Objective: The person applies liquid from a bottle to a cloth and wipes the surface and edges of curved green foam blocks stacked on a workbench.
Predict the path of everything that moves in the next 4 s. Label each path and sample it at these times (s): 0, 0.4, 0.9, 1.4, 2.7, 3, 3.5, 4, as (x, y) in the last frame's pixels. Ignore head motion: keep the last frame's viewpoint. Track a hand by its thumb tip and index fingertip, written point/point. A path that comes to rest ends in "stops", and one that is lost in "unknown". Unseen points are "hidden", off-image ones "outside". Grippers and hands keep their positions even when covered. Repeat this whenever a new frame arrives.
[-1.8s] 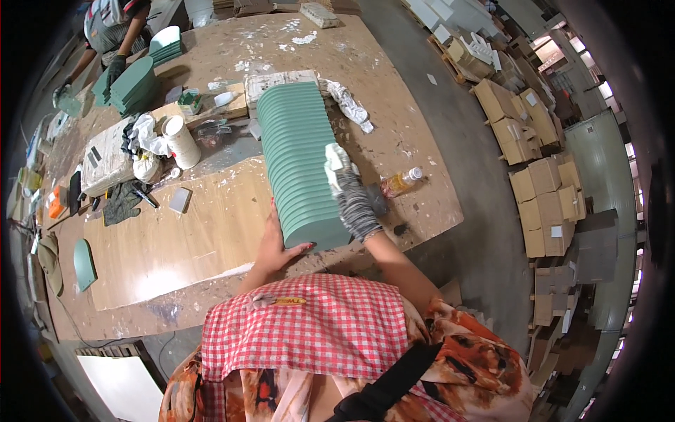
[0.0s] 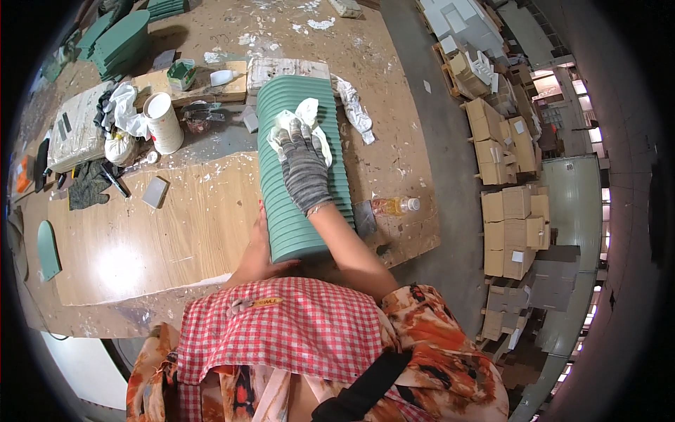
stained white wiping cloth: (298, 124) (329, 136) (351, 140) (341, 132) (341, 135) (342, 134) (346, 133) (333, 132)
right hand: (301, 148)/(303, 126) (311, 151)/(312, 130) (346, 155)/(344, 147) (333, 133)/(338, 125) (332, 133)/(339, 132) (327, 132)/(335, 127) (338, 129)/(346, 120) (331, 133)/(340, 127)

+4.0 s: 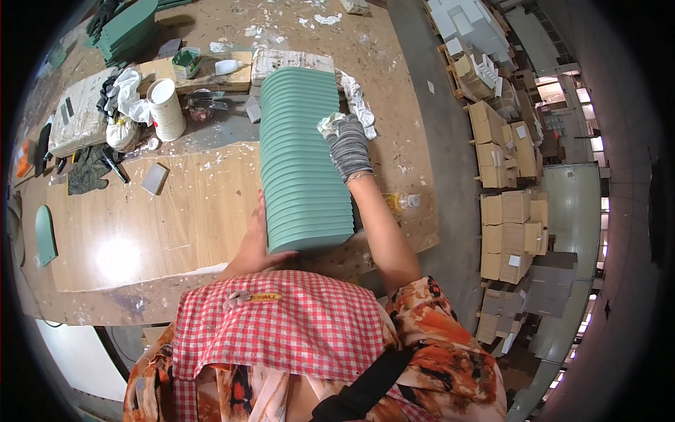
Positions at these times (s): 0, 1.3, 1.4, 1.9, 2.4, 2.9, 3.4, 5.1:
stained white wiping cloth: (332, 126) (347, 128) (337, 127) (348, 132) (325, 129) (335, 125) (342, 127) (271, 109)
left hand: (294, 253)/(261, 195) (293, 254)/(260, 195) (292, 253)/(258, 196) (293, 255)/(259, 197) (294, 255)/(263, 195) (295, 255)/(263, 196) (290, 254)/(254, 198) (303, 189)/(257, 141)
right hand: (331, 127)/(339, 121) (325, 132)/(330, 127) (325, 134)/(334, 123) (343, 129)/(346, 126) (335, 128)/(343, 123) (334, 128)/(341, 123) (324, 127)/(335, 122) (271, 120)/(277, 112)

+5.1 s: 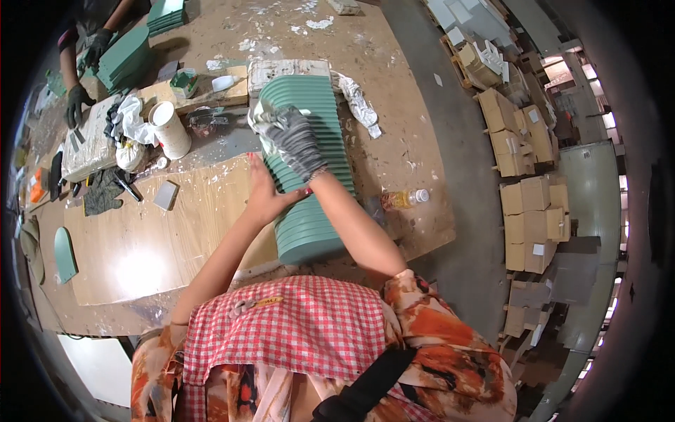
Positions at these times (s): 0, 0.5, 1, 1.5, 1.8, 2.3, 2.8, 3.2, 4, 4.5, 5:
stained white wiping cloth: (264, 119) (341, 118) (320, 148) (307, 138) (270, 221) (266, 236) (288, 237) (289, 249) (302, 249) (312, 237) (311, 173)
left hand: (305, 192)/(255, 151) (256, 203)/(234, 176) (266, 223)/(255, 191) (279, 254)/(262, 209) (262, 253)/(251, 212) (248, 235)/(255, 227) (274, 248)/(260, 235) (275, 250)/(279, 242) (277, 244)/(288, 243) (286, 248)/(268, 228) (292, 234)/(257, 192)
right hand: (264, 129)/(270, 121) (336, 120)/(337, 114) (317, 180)/(321, 161) (299, 166)/(296, 146) (276, 232)/(269, 218) (279, 249)/(275, 225) (296, 245)/(289, 236) (298, 251)/(292, 244) (316, 245)/(307, 241) (303, 238)/(303, 220) (299, 192)/(302, 165)

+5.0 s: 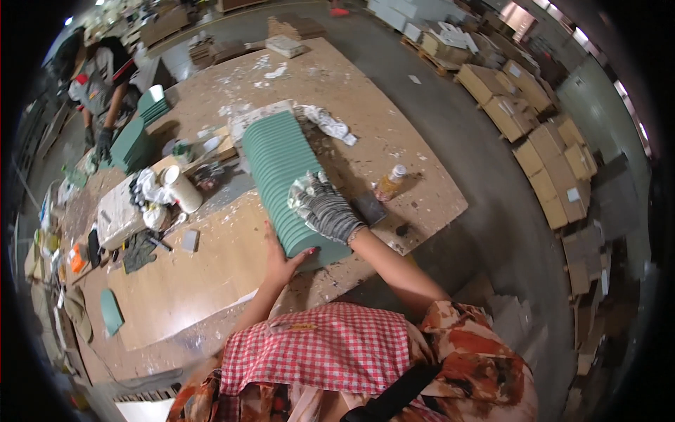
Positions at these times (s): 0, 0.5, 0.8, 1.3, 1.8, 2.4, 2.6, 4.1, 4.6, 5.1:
stained white wiping cloth: (305, 192) (358, 156) (398, 165) (408, 169) (426, 158) (452, 155) (466, 144) (480, 145) (463, 153) (413, 168)
plastic bottle of amber liquid: (390, 184) (390, 184) (390, 187) (394, 191) (408, 176) (462, 124) (425, 139) (446, 136) (430, 158) (402, 183)
left hand: (307, 252)/(267, 223) (306, 258)/(271, 228) (313, 261)/(274, 231) stops
right hand: (299, 210)/(296, 187) (355, 175)/(349, 155) (395, 175)/(392, 165) (401, 180)/(405, 169) (418, 160)/(421, 154) (449, 147)/(458, 134) (453, 141)/(457, 132) (480, 137)/(479, 130) (458, 155)/(459, 142) (410, 168)/(412, 163)

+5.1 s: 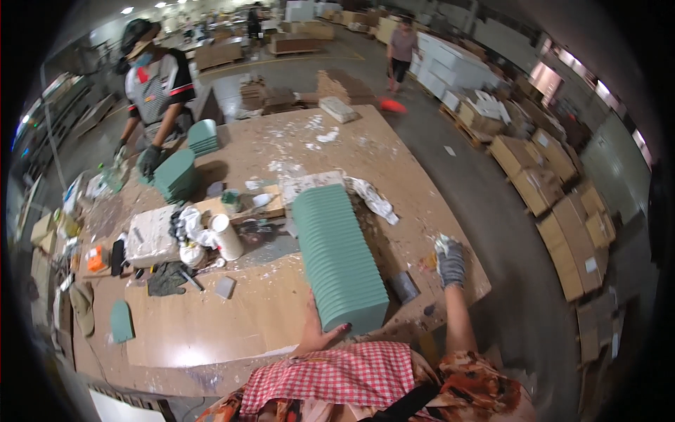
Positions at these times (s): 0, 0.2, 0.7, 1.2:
stained white wiping cloth: (443, 246) (445, 241) (362, 263) (347, 276)
right hand: (440, 246)/(442, 241) (441, 240)/(444, 236) (357, 282)/(358, 261) (343, 294)/(349, 266)

